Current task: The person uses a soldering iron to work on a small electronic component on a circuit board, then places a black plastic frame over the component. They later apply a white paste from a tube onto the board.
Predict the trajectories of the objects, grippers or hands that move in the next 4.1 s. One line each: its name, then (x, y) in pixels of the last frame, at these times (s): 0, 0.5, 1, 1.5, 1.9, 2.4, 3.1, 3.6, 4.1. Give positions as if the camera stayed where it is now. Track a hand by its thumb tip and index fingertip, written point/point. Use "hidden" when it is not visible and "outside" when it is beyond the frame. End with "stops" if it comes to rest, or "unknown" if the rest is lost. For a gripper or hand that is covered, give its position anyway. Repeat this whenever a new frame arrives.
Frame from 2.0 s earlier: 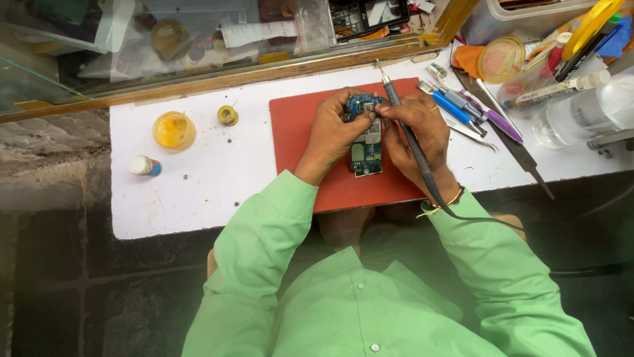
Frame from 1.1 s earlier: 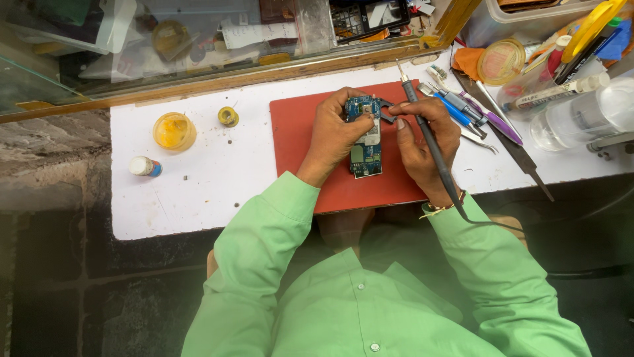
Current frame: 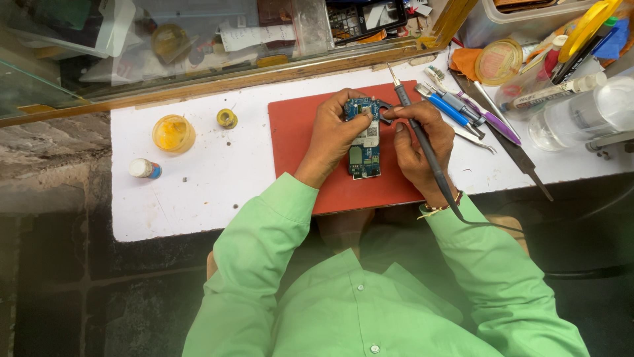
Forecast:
soldering iron: (424, 144) (418, 143) (435, 147) (447, 163) (442, 161) (440, 162) stops
left hand: (369, 113)/(371, 105) (364, 117)/(365, 104) (364, 115)/(363, 104) stops
right hand: (400, 125)/(397, 109) (394, 126)/(391, 109) (414, 129)/(415, 109) (414, 144)/(416, 132) (406, 140)/(408, 129) stops

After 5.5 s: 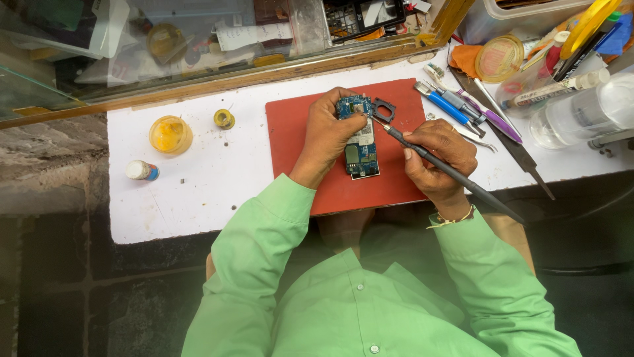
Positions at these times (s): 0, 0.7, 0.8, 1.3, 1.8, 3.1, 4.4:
blue phone circuit board: (360, 138) (359, 138) (359, 138) (359, 138) (358, 138) (349, 133) (310, 105)
left hand: (364, 117)/(363, 104) (364, 117)/(363, 103) (364, 116)/(363, 103) (363, 116)/(362, 103) (362, 117)/(361, 104) (349, 109)/(349, 99) (295, 73)/(302, 75)
right hand: (407, 146)/(409, 133) (405, 144)/(407, 133) (404, 144)/(407, 133) (405, 144)/(407, 132) (403, 145)/(405, 133) (413, 138)/(418, 127) outside

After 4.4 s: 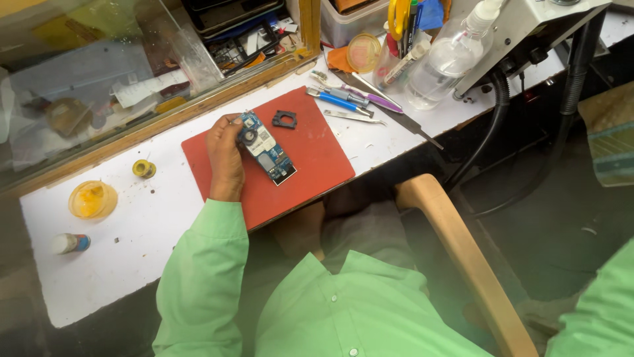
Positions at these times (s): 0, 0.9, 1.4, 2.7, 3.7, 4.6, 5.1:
blue phone circuit board: (263, 148) (271, 150) (274, 139) (291, 126) (294, 140) (293, 142) (293, 145)
purple and white toothbrush: (365, 95) (365, 95) (365, 95) (365, 95) (385, 43) (354, 139) (296, 133)
left hand: (237, 120)/(245, 120) (239, 120)/(249, 120) (247, 101)/(261, 103) (288, 109)/(275, 83) (287, 124)/(271, 100) (280, 133)/(277, 123) (282, 134)/(279, 126)

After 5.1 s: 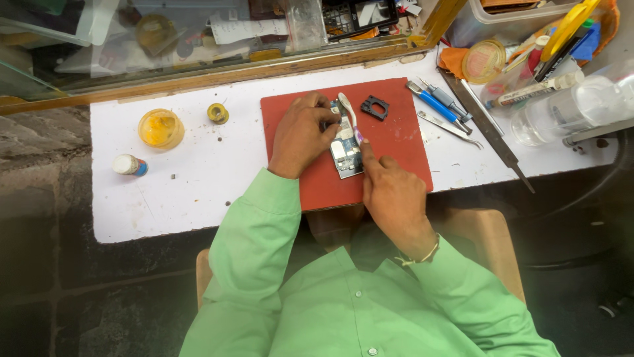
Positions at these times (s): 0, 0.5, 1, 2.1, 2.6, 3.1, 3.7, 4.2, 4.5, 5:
black plastic frame: (374, 107) (374, 107) (374, 107) (374, 107) (378, 104) (352, 109) (344, 105) (347, 105) (351, 107) (353, 108)
purple and white toothbrush: (359, 137) (361, 138) (365, 149) (480, 109) stops
left hand: (337, 129)/(337, 120) (338, 128)/(337, 120) (339, 128)/(338, 120) (337, 131)/(327, 105) (349, 132)/(339, 97) (336, 107)/(343, 109) (326, 98)/(332, 108) (329, 99)/(336, 109) (337, 105)/(344, 112) (343, 110)/(345, 112)
right hand: (371, 175)/(367, 145) (373, 178)/(367, 148) (378, 188)/(372, 155) (399, 131)/(403, 111) (379, 116)/(386, 89) (358, 120)/(363, 94) (352, 131)/(362, 103) (362, 117)/(375, 83) (371, 105)/(377, 85) (369, 106)/(364, 89)

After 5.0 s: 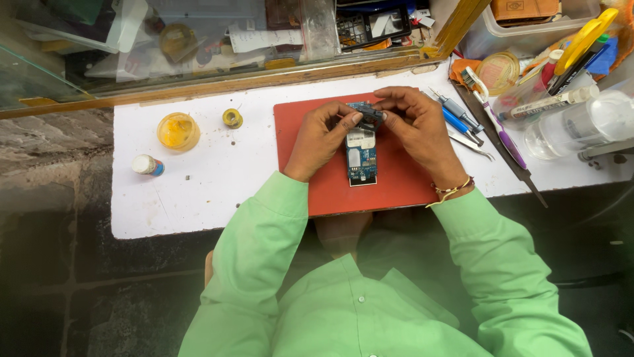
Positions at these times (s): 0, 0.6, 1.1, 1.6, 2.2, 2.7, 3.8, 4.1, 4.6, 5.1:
black plastic frame: (368, 116) (370, 112) (386, 108) (378, 121) (382, 146) (382, 116) (365, 116) stops
left hand: (357, 117)/(358, 120) (349, 110)/(357, 106) (353, 124)/(356, 107) (352, 125)/(356, 108) (353, 124)/(350, 98) (342, 112)/(344, 106) (347, 110)/(347, 108) (347, 111)/(347, 109) (356, 125)/(349, 107) (354, 126)/(348, 99)
right hand: (383, 115)/(378, 98) (381, 113)/(378, 103) (396, 109)/(397, 101) (391, 115)/(393, 101) (380, 160)/(386, 134) (382, 132)/(383, 107) (368, 129)/(365, 106) (366, 132)/(363, 108) (371, 126)/(371, 103) (384, 118)/(378, 98)

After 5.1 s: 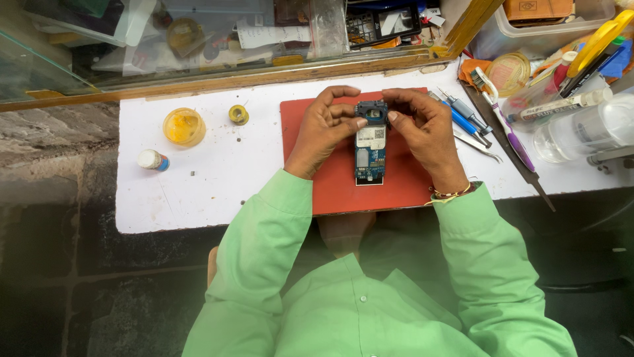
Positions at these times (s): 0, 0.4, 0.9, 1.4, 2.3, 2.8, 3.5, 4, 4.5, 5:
left hand: (362, 123)/(356, 95) (369, 129)/(369, 101) (371, 128)/(368, 100) (372, 129)/(371, 102) (375, 132)/(379, 104) (375, 131)/(379, 98) (372, 126)/(376, 92) (369, 124)/(375, 90) (367, 118)/(365, 108) (362, 111)/(366, 110)
right hand: (392, 116)/(387, 95) (396, 128)/(399, 95) (399, 111)/(403, 100) (397, 111)/(397, 98) (396, 112)/(385, 83) (381, 121)/(382, 76) (389, 112)/(369, 71) (391, 112)/(374, 70) (384, 109)/(382, 82) (390, 111)/(387, 97)

